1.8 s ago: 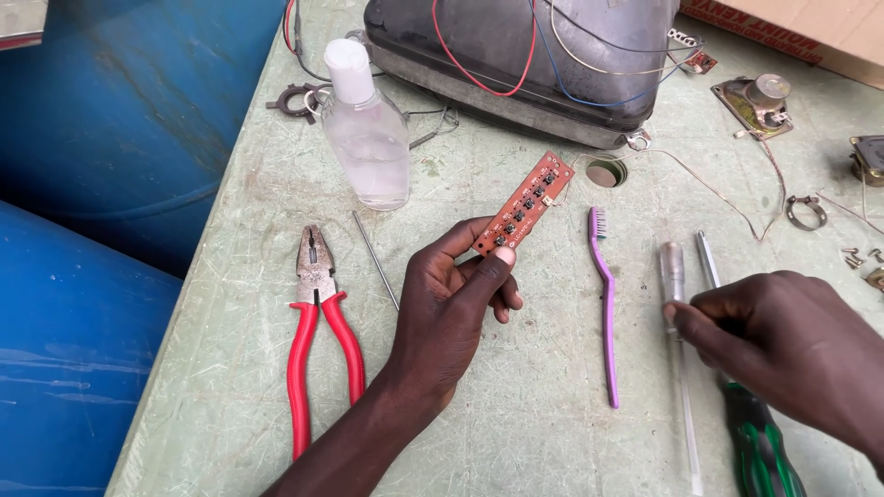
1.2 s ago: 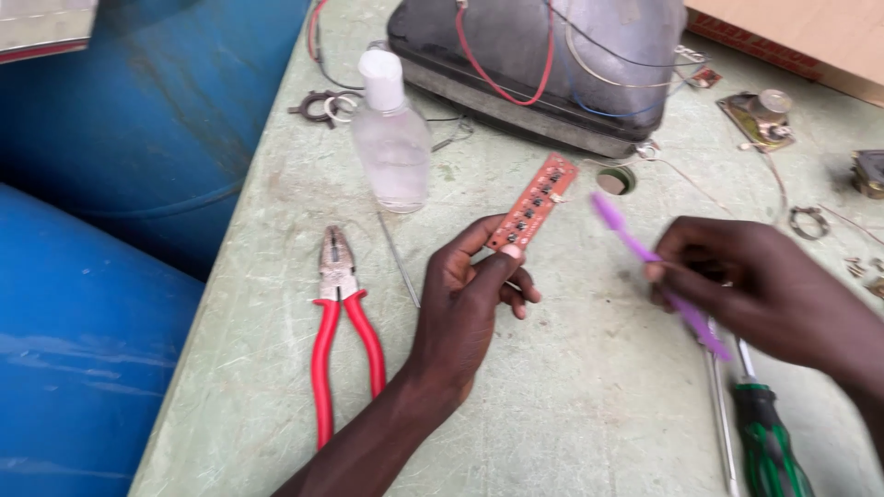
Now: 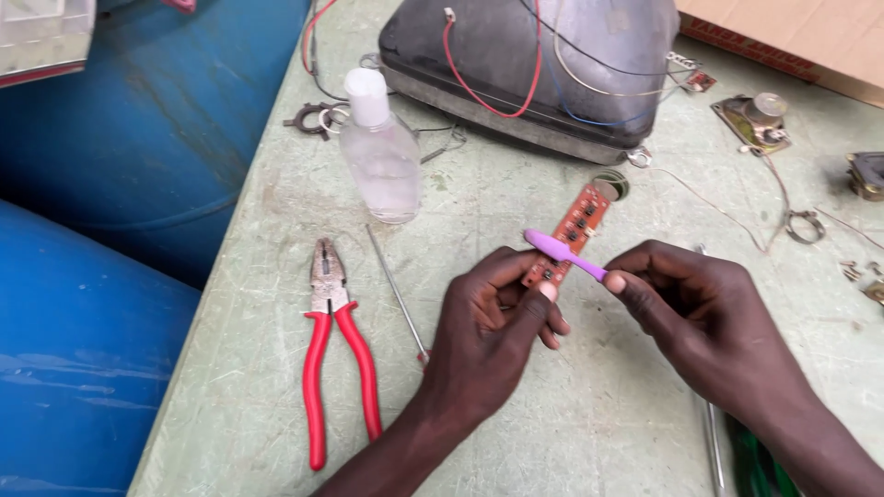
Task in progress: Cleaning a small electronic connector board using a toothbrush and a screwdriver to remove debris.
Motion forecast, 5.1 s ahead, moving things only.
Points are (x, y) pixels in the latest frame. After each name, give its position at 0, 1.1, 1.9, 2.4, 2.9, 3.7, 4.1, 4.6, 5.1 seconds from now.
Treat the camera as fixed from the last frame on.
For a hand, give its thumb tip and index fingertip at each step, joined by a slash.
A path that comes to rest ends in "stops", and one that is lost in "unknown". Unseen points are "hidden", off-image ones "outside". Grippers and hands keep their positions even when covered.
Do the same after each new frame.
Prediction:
small brown and green circuit board: (570, 235) (548, 226) (539, 222) (545, 214) (528, 204) (528, 222) (548, 243) (556, 265) (558, 267)
purple toothbrush: (599, 273) (608, 263) (615, 255) (615, 256) (630, 247) (636, 249) (662, 230) (654, 245) (639, 250)
left hand: (555, 282)/(574, 267) (539, 274)/(553, 247) (525, 264)/(541, 240) (530, 262)/(542, 236) (514, 254)/(534, 230) (504, 266)/(533, 233) (534, 273)/(556, 252) (539, 291)/(564, 287) (537, 290)/(562, 296)
right hand: (607, 281)/(600, 300) (614, 273)/(613, 291) (620, 265)/(620, 287) (620, 264)/(616, 285) (634, 262)/(624, 270) (644, 261)/(624, 267) (677, 240)/(672, 223) (668, 251)/(661, 242) (646, 255)/(641, 244)

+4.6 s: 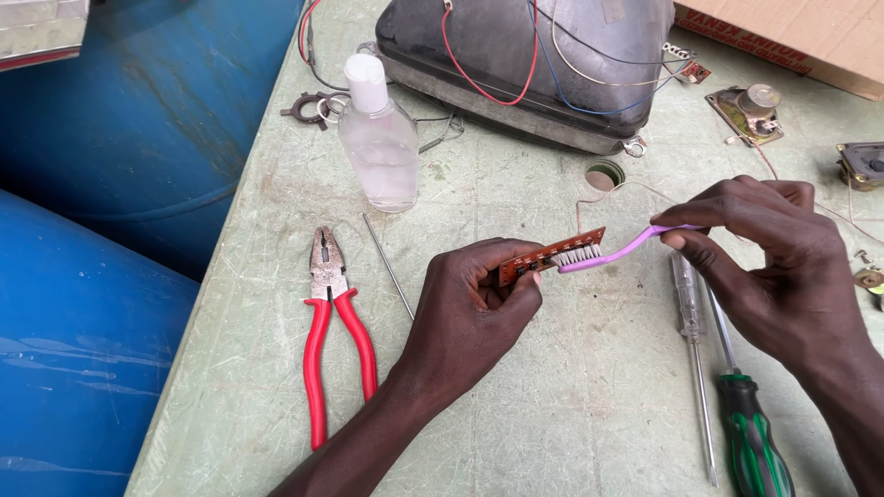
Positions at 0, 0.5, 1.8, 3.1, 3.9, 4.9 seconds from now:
purple toothbrush: (646, 233) (634, 237) (637, 240) (642, 239) (691, 211) (629, 242)
left hand: (534, 279)/(558, 276) (532, 278)/(556, 284) (538, 277)/(560, 286) (536, 281)/(566, 275) (519, 269)/(545, 262) (534, 284)/(550, 293)
right hand: (660, 239)/(654, 231) (639, 244)/(634, 234) (640, 243)/(630, 232) (643, 249)/(631, 230) (698, 219)/(693, 201) (631, 248)/(622, 236)

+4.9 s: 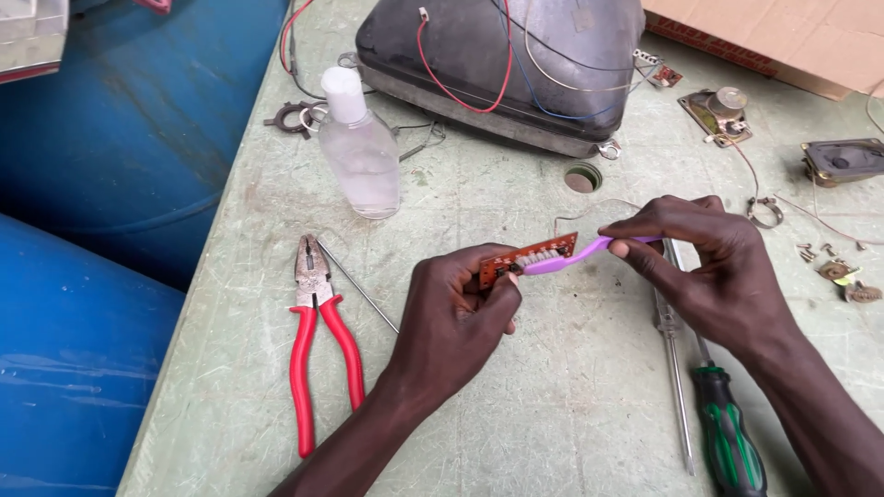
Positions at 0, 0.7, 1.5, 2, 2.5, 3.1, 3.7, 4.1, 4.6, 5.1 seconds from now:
small brown and green circuit board: (529, 257) (529, 259) (515, 249) (529, 251) (538, 266) (495, 236) (501, 239) (506, 244) (496, 246) (493, 246)
purple toothbrush: (604, 242) (624, 237) (672, 197) (625, 219) (625, 223) (602, 243) (587, 245) (583, 248) (612, 228) (594, 239)
left hand: (512, 284)/(528, 293) (511, 288)/(536, 291) (498, 273)/(526, 264) (518, 278)/(537, 268) (538, 301)/(556, 291) (491, 267)/(523, 222) (504, 254)/(530, 250) (512, 260)/(537, 253) (498, 245)/(527, 249) (487, 264)/(526, 248)
right hand: (605, 248)/(597, 236) (628, 240)/(621, 229) (674, 205)/(674, 189) (601, 255)/(583, 245) (594, 254)/(587, 263) (608, 243)/(607, 259) (591, 245)/(591, 257) (587, 253)/(583, 254) (615, 227)/(618, 246) (599, 238)/(604, 266)

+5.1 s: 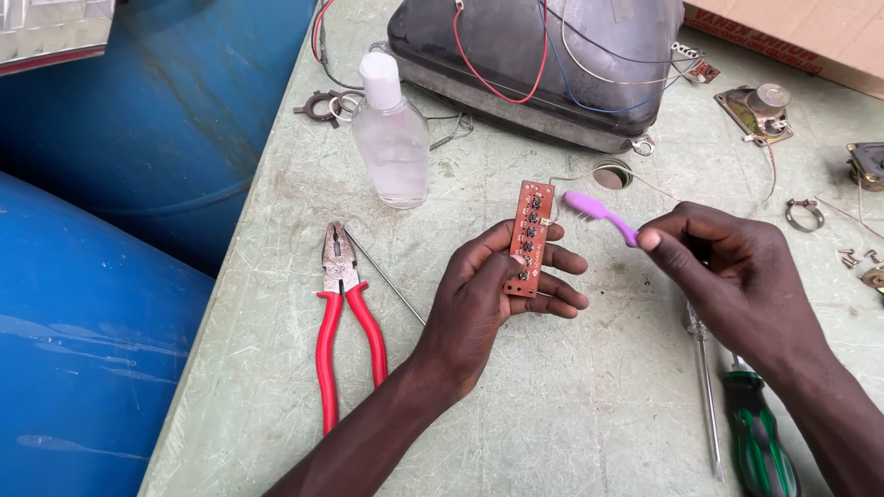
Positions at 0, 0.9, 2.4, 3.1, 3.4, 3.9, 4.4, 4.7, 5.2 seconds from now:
small brown and green circuit board: (529, 239) (533, 223) (573, 296) (582, 321) (565, 302) (577, 318) (561, 291) (562, 293) (540, 303)
purple toothbrush: (631, 236) (683, 214) (660, 240) (628, 255) (642, 247) (622, 258) (689, 252) (687, 253) (638, 264)
left hand: (523, 257)/(563, 242) (519, 251)/(562, 219) (563, 307)/(594, 291) (575, 331)/(603, 314) (554, 308)/(559, 288) (570, 342)/(559, 319) (556, 314)/(532, 299) (562, 325)/(536, 291) (555, 328)/(525, 307)
right hand: (638, 235)/(641, 264) (690, 217)/(690, 232) (622, 284)/(610, 257) (607, 288)/(600, 302) (615, 270)/(617, 271) (631, 264)/(624, 242) (692, 268)/(677, 247) (656, 263)/(643, 219) (373, 163)/(371, 61)

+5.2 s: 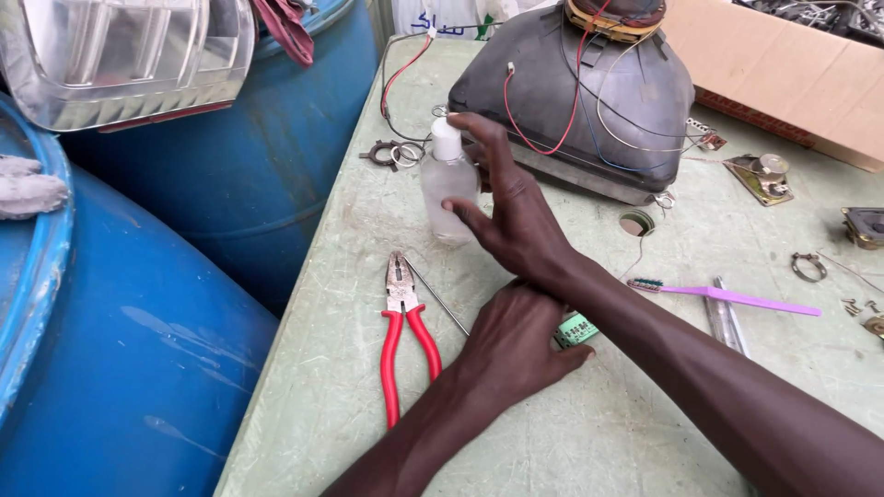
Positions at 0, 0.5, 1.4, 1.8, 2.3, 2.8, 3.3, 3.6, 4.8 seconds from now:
small brown and green circuit board: (572, 330) (592, 326) (594, 328) (595, 328) (594, 326) (596, 327) (596, 327) (597, 326) (590, 332)
clear plastic bottle with white cap: (450, 188) (742, 330) (705, 341) (709, 341) (709, 339) (708, 339) (707, 338) (712, 338) (422, 185)
left hand: (585, 353)/(558, 333) (565, 356)/(572, 334) (582, 359)/(570, 336) (581, 358)/(570, 338) (581, 359)/(570, 338) (581, 359)/(570, 335) (581, 358)/(569, 336) (583, 358)/(570, 336) (576, 348)/(573, 328)
right hand: (442, 201)/(454, 123) (719, 336)/(690, 286) (683, 352)/(657, 300) (695, 351)/(665, 299) (697, 350)/(665, 301) (695, 349)/(663, 300) (695, 345)/(661, 301) (700, 345)/(666, 299) (425, 194)/(426, 149)

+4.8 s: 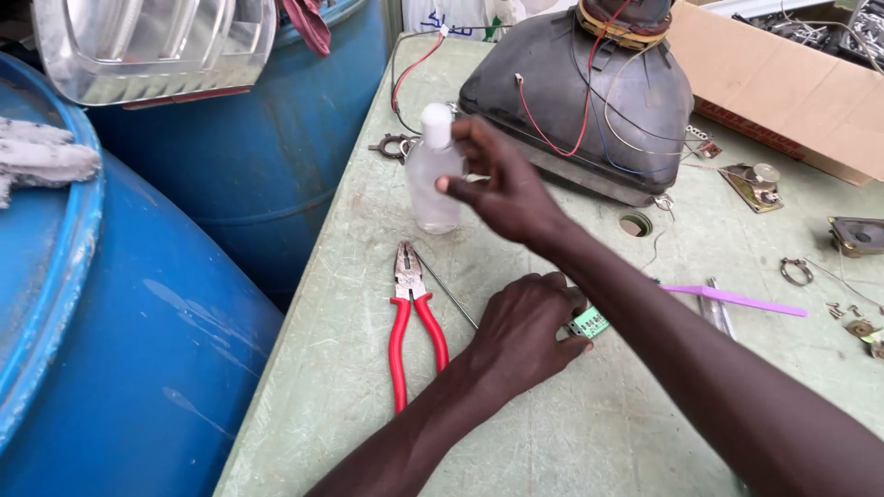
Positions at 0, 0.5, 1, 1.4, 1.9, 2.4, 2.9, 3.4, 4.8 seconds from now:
small brown and green circuit board: (591, 323) (600, 317) (602, 300) (597, 294) (598, 294) (598, 293) (597, 295) (604, 298) (604, 301)
purple toothbrush: (716, 294) (716, 294) (714, 295) (713, 286) (667, 300) (667, 304) (659, 318) (656, 309) (668, 282)
right hand: (438, 184)/(441, 140) (510, 210)/(501, 153) (711, 309)/(703, 293) (727, 296)/(715, 291) (694, 322)/(659, 293) (709, 339)/(666, 304) (718, 355)/(660, 313) (698, 321)/(651, 300) (694, 291)/(659, 277)

